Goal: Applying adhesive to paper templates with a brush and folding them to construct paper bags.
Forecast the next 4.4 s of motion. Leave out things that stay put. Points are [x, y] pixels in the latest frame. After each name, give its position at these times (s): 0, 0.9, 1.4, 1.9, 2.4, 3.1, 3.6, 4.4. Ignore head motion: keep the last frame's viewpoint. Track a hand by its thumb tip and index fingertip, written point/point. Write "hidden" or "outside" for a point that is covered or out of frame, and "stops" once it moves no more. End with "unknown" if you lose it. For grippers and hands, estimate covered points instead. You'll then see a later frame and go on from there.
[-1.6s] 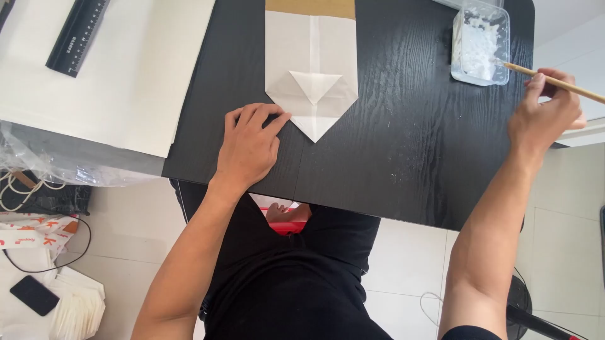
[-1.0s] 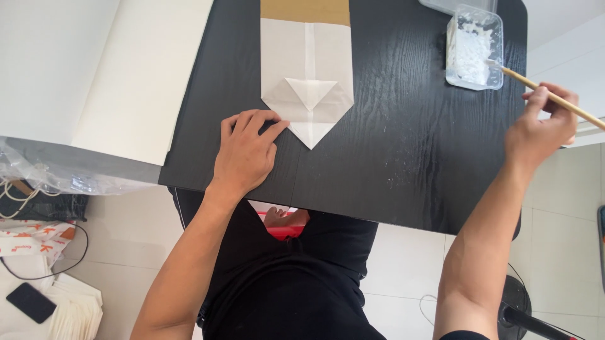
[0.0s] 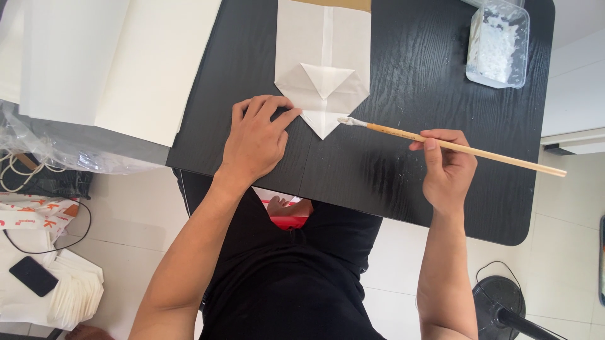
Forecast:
wooden-handled glue brush: [454, 146] [441, 155] [421, 161] [449, 163] [435, 169] [434, 172] [451, 166] [441, 160]
right hand: [428, 134]/[420, 134] [412, 144]/[406, 143] [387, 145]/[384, 144] [424, 149]/[416, 150] [408, 156]/[409, 153] [402, 155]/[403, 156] [420, 144]/[411, 147] [396, 144]/[396, 144]

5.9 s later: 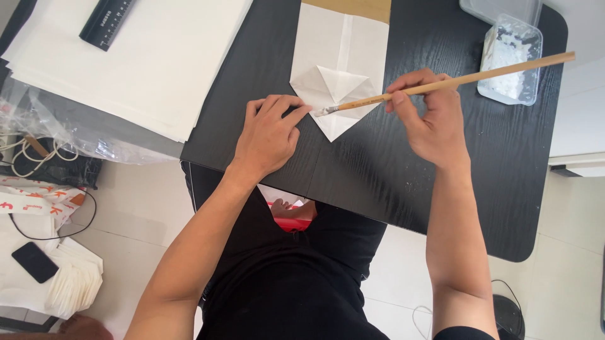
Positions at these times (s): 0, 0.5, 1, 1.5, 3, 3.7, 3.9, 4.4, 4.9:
wooden-handled glue brush: [448, 83] [438, 82] [437, 83] [432, 78] [433, 80] [429, 87] [434, 82] [424, 88] [433, 81]
right hand: [394, 87]/[387, 89] [385, 89]/[381, 89] [384, 90]/[378, 92] [378, 94]/[374, 97] [379, 100]/[374, 104] [374, 101]/[370, 104] [380, 100]/[374, 104] [370, 98]/[366, 103] [374, 101]/[372, 107]

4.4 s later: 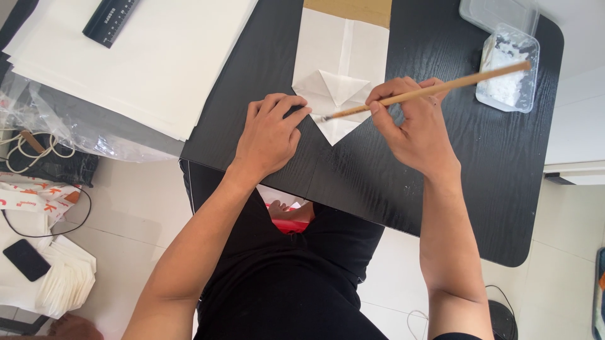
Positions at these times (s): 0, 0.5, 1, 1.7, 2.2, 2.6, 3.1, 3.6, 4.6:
wooden-handled glue brush: [425, 92] [434, 85] [450, 94] [480, 102] [470, 99] [462, 105] [469, 107] [479, 115] [463, 138]
right hand: [372, 101]/[368, 105] [376, 103]/[373, 109] [390, 102]/[384, 108] [422, 105]/[415, 111] [419, 102]/[412, 107] [404, 109]/[399, 115] [412, 108]/[407, 113] [422, 111]/[415, 117] [411, 129]/[406, 129]

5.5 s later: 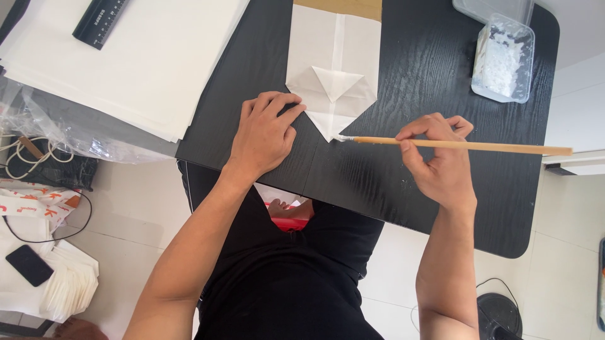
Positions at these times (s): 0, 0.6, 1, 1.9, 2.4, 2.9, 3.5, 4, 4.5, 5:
wooden-handled glue brush: [454, 144] [429, 134] [437, 138] [567, 119] [558, 128] [529, 132] stops
left hand: [285, 125]/[301, 111] [283, 125]/[302, 111] [285, 124]/[301, 110] [265, 214]/[285, 199] [235, 207]/[254, 183] [260, 230]/[270, 232] [312, 84]/[319, 65] [310, 92]/[315, 71] stops
right hand: [401, 135]/[397, 139] [382, 121]/[378, 122] [391, 121]/[390, 121] [544, 129]/[545, 128] [532, 124]/[537, 125] [500, 142]/[505, 143] [341, 150]/[358, 157] [342, 131]/[348, 145] [343, 126]/[346, 143] [346, 118]/[348, 136]

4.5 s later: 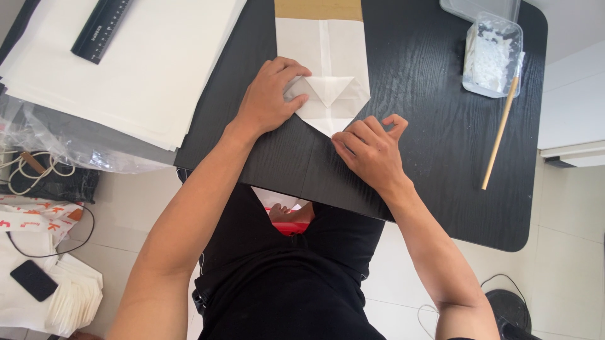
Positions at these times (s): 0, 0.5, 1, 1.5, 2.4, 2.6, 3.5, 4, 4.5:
white paper bag with brown band: [321, 62] [321, 60] [320, 54] [318, 51] [318, 49] stops
left hand: [305, 96]/[309, 76] [304, 95]/[309, 77] [303, 82]/[308, 77] [303, 82]/[308, 75] [312, 100]/[320, 83] [322, 118]/[321, 100] [329, 132]/[310, 119] [329, 127]/[326, 95] [332, 127]/[326, 95]
right hand: [339, 127]/[342, 144] [341, 120]/[344, 137] [336, 106]/[337, 103] [331, 95]/[330, 92] [326, 91]/[334, 56] [327, 91]/[334, 53] [327, 90]/[335, 54] [334, 94]/[346, 52] [356, 109]/[377, 65]

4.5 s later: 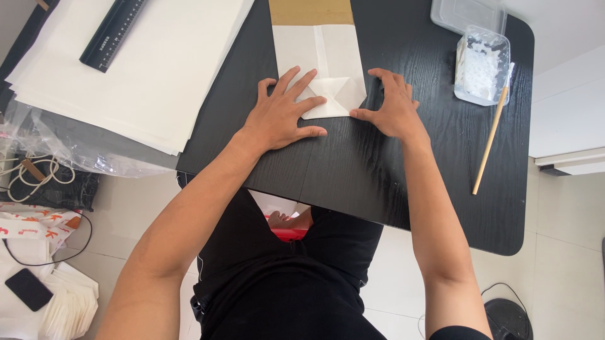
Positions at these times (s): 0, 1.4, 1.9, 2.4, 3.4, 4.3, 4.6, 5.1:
wooden-handled glue brush: [493, 128] [493, 128] [518, 115] [520, 115] [513, 117] stops
white paper bag with brown band: [317, 56] [318, 56] [319, 56] [318, 56] [312, 65] [320, 78] [323, 81] [329, 90]
left hand: [329, 133]/[322, 103] [321, 128]/[325, 100] [322, 128]/[325, 100] [321, 130]/[325, 97] [320, 130]/[323, 80] [313, 125]/[319, 109] [315, 133]/[317, 117] [311, 164]/[310, 148]
right hand: [351, 116]/[371, 74] [486, 131]/[519, 125] [511, 127]/[518, 126] [508, 124]/[518, 119] [357, 112]/[379, 62] [323, 125]/[323, 91] [328, 127]/[328, 94] [333, 167]/[332, 159]

